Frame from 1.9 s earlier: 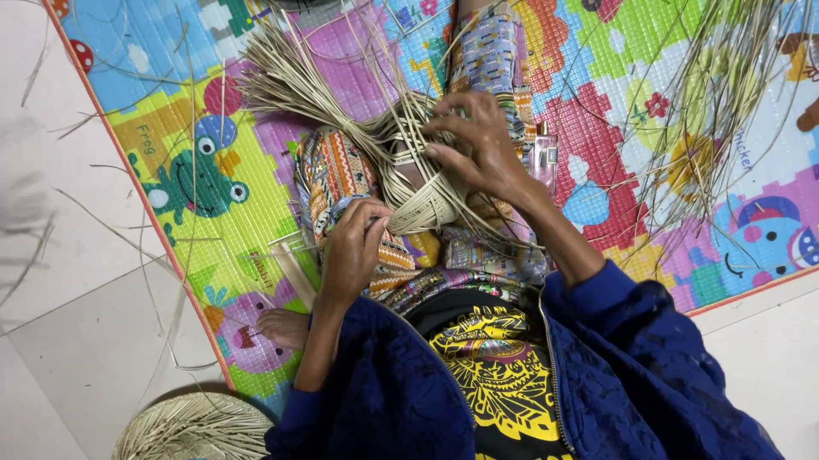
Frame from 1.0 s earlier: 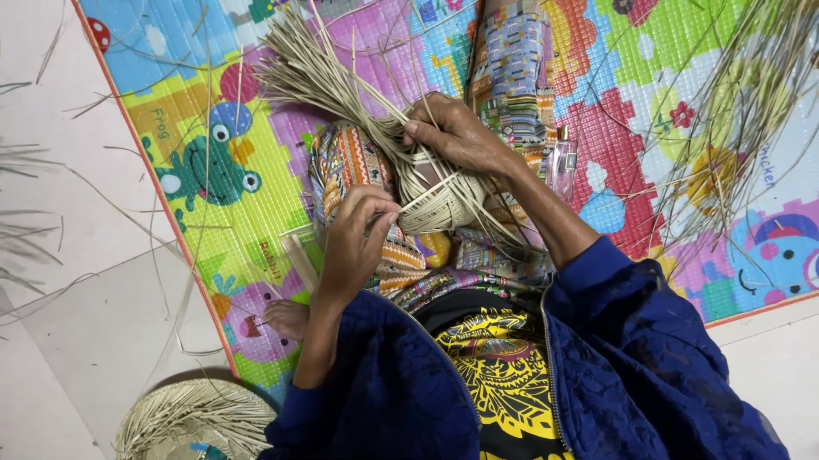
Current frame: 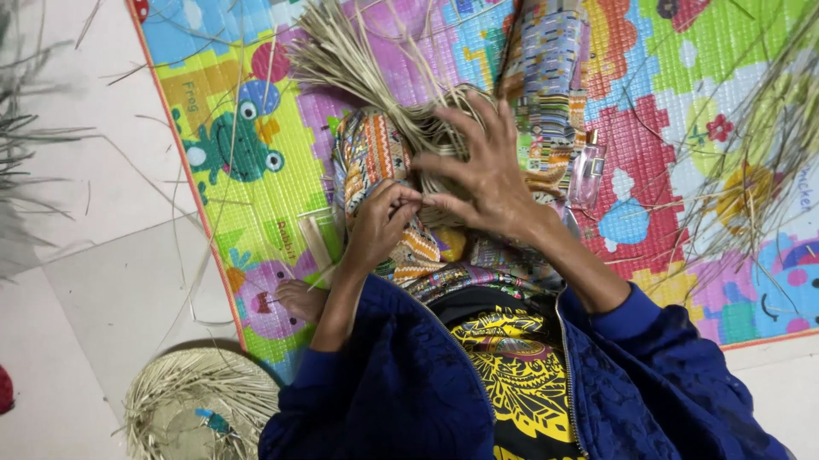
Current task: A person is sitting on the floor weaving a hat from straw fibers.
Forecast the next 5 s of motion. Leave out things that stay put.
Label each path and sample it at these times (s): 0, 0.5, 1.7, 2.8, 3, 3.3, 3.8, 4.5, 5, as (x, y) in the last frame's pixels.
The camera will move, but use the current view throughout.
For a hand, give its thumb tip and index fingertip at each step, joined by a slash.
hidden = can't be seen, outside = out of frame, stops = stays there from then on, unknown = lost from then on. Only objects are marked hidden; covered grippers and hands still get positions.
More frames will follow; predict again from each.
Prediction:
partly woven straw hat: (450, 164) (452, 170) (451, 163) (460, 153) (458, 153) (461, 150) (463, 148) (463, 157) (467, 161)
left hand: (418, 207)/(418, 205) (395, 177)/(394, 177) (332, 201)/(337, 192) (459, 169)/(443, 125) (456, 174)/(440, 128) (453, 174)/(436, 128) (457, 168)/(439, 122) (466, 126)/(441, 101) (472, 127)/(451, 115)
right hand: (422, 189)/(420, 151) (414, 204)/(433, 198) (404, 211)/(426, 209) (480, 189)/(475, 162) (464, 169)/(464, 160) (469, 177)/(475, 149) (473, 169)/(483, 148) (487, 175)/(496, 144) (491, 179)/(487, 134)

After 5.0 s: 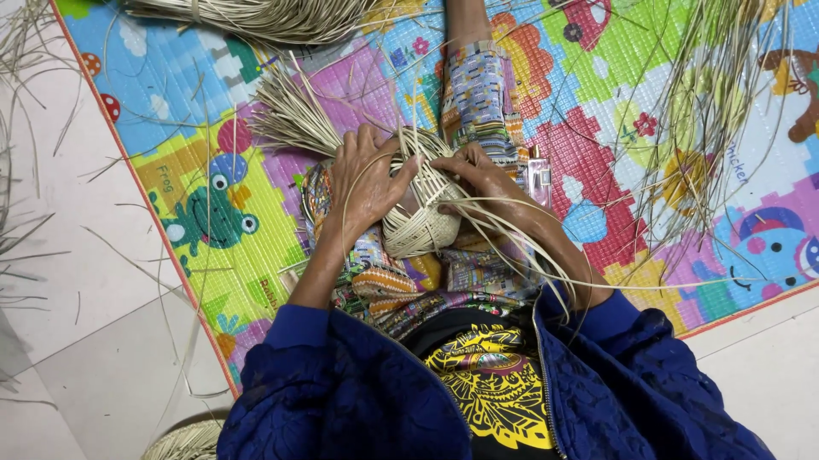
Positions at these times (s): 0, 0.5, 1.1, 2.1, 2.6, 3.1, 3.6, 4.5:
partly woven straw hat: (420, 192) (422, 189) (416, 185) (409, 182) stops
left hand: (419, 160)/(398, 151) (431, 143)/(426, 148) (465, 256)/(455, 180) (417, 201)/(401, 163) (418, 201)/(415, 196) (415, 196)/(416, 197) (423, 194)/(414, 190) (424, 194)/(417, 192)
right hand: (444, 205)/(431, 165) (450, 169)/(442, 154) (476, 185)/(447, 150) (416, 209)/(425, 200) (424, 191)/(423, 183) (432, 201)/(428, 188) (433, 217)/(433, 202) (434, 205)/(442, 195)

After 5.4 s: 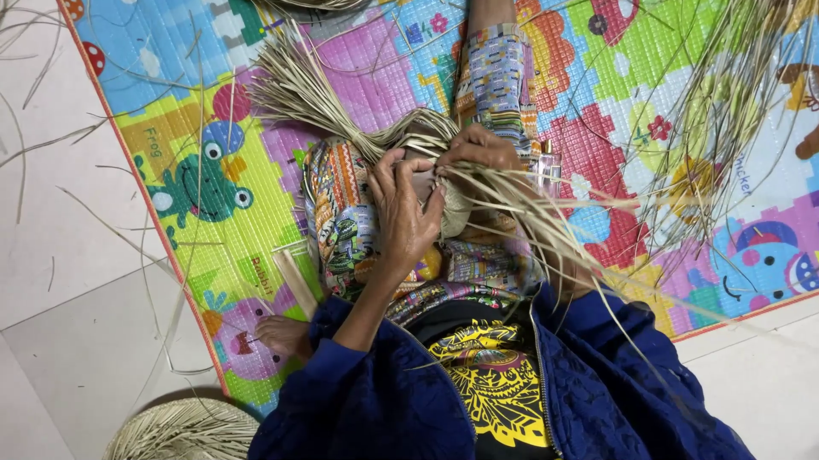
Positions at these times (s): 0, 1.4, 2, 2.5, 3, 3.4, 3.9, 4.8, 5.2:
partly woven straw hat: (429, 172) (424, 173) (428, 171) (426, 173) (428, 173) (425, 176) (429, 177) (435, 183) (440, 188)
left hand: (438, 189)/(427, 171) (439, 185)/(431, 173) (443, 182)/(438, 179) (444, 184)/(439, 177) (446, 185)/(439, 172) (445, 185)/(443, 172) (447, 186)/(441, 168) (333, 38)/(318, 43) (484, 170)/(478, 145)
right hand: (444, 174)/(441, 164) (447, 176)/(447, 167) (463, 193)/(460, 180) (460, 182)/(461, 175) (456, 171)/(453, 158) (466, 185)/(463, 179) (478, 189)/(477, 183) (628, 306)/(606, 310) (597, 248)/(585, 243)

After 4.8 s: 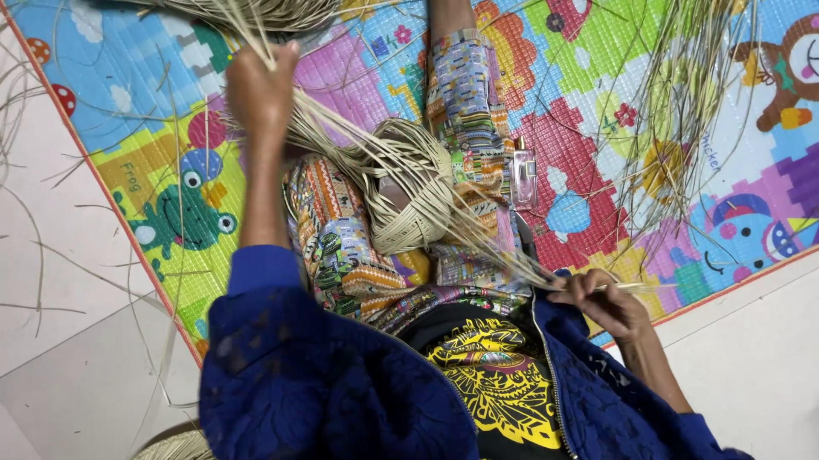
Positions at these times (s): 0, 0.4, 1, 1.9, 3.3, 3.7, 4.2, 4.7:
left hand: (297, 54)/(282, 60) (454, 170)/(447, 146) (311, 35)/(271, 5) (407, 169)/(365, 130) (462, 238)/(458, 220) (439, 192)/(445, 183) (394, 145)/(402, 139) (65, 182)/outside
right hand: (608, 291)/(588, 297) (574, 237)/(563, 233) (583, 230)/(628, 202) (430, 220)/(440, 225) (438, 182)/(440, 179) (440, 168)/(445, 171) (436, 176)/(437, 175) (446, 169)/(440, 159)

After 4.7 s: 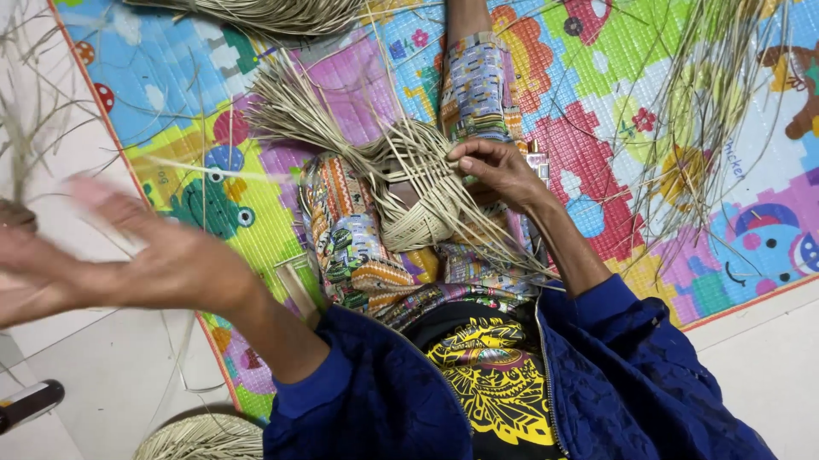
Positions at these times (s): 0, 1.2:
left hand: (92, 184)/(18, 196) (395, 208)/(384, 220)
right hand: (460, 169)/(454, 159) (452, 176)/(439, 174)

